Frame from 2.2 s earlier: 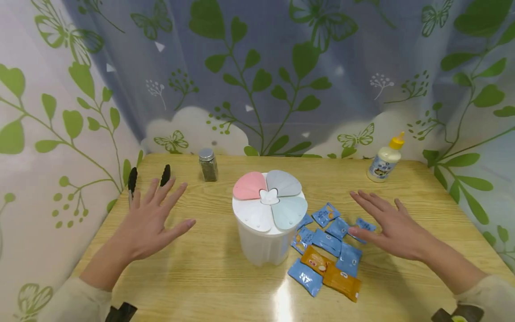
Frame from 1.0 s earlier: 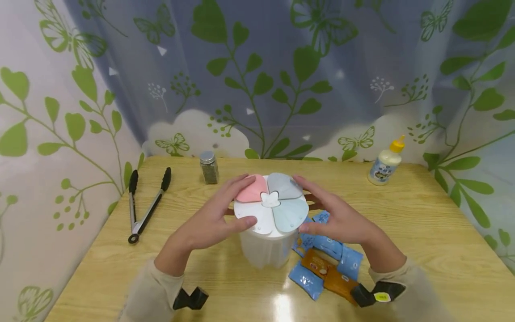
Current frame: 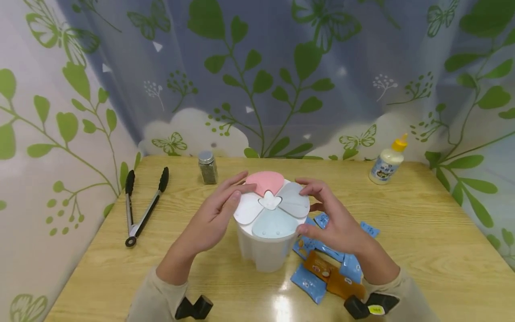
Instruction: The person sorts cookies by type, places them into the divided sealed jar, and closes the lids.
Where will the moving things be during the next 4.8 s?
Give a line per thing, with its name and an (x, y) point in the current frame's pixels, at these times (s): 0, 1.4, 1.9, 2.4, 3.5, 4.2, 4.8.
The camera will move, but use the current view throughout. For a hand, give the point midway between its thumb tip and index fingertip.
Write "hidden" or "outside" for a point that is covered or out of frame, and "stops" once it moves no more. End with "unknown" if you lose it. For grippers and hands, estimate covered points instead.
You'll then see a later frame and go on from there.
orange cookie packet: (344, 285) (344, 285) (344, 285) (344, 285) (344, 286) (352, 285) (343, 258)
right hand: (295, 207) (289, 205) (304, 204) (322, 229) (330, 275) (333, 264) (330, 236)

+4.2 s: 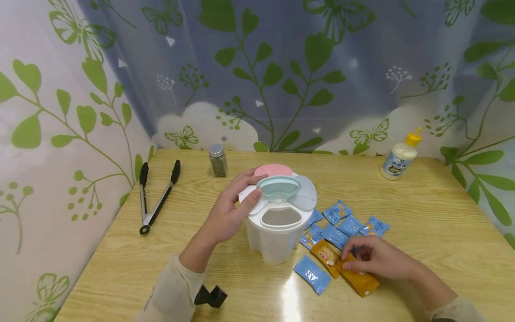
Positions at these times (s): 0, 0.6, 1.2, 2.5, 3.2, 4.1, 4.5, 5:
orange cookie packet: (359, 278) (351, 252) (333, 212) hidden hidden hidden hidden hidden
right hand: (341, 258) (338, 230) (330, 192) (302, 199) (329, 202) (324, 237) (323, 248) (319, 248)

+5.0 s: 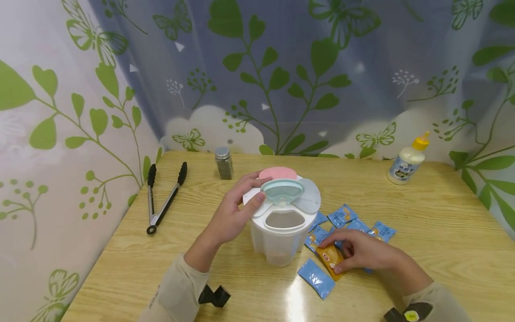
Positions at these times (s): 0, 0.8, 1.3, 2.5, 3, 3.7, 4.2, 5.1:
orange cookie packet with cookie picture: (331, 259) (338, 254) (344, 241) (289, 213) hidden hidden hidden hidden
right hand: (324, 252) (332, 237) (340, 220) (300, 202) (307, 197) (303, 198) (299, 196) (303, 190)

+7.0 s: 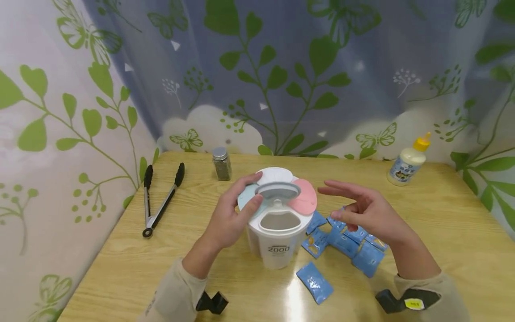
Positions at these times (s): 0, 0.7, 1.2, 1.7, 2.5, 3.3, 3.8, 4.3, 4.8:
blue cookie packet with cookie picture: (375, 241) (375, 241) (381, 236) (388, 230) (389, 216) (344, 211) (307, 210) (284, 218) hidden
right hand: (327, 197) (371, 221) (377, 227) (371, 225) (374, 205) (346, 198) (315, 202) (294, 206) (303, 204)

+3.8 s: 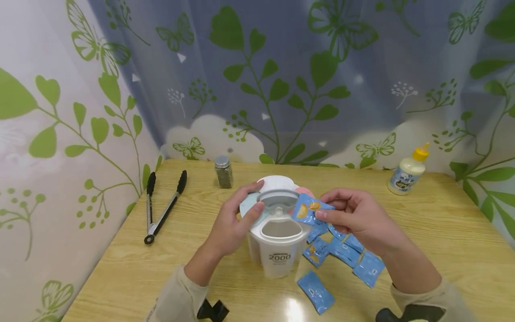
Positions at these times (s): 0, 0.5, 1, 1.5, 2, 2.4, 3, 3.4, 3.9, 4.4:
blue cookie packet with cookie picture: (311, 211) (289, 221) hidden hidden hidden hidden hidden hidden hidden hidden
blue cookie packet: (315, 292) (315, 292) (315, 292) (315, 292) (315, 292) (315, 292) (313, 288) (315, 288) (324, 276) (320, 247)
right hand: (316, 209) (296, 213) (304, 211) (329, 239) (320, 272) (317, 276) (313, 282) (315, 277) (324, 264) (322, 234)

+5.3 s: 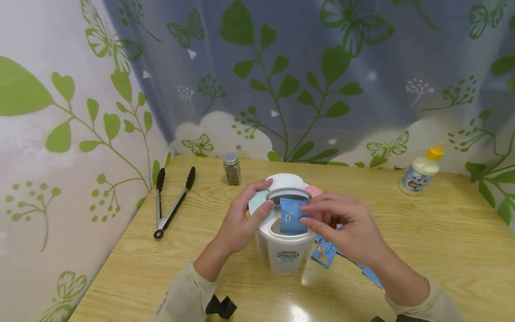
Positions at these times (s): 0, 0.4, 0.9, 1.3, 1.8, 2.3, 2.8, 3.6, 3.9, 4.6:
blue cookie packet: (373, 277) (373, 277) (373, 277) (373, 277) (373, 277) (373, 277) (378, 268) (381, 265) (378, 258) (374, 254)
right hand: (302, 214) (306, 225) (328, 215) (346, 222) (358, 235) (365, 251) (369, 257) (370, 252) (371, 255) (368, 250)

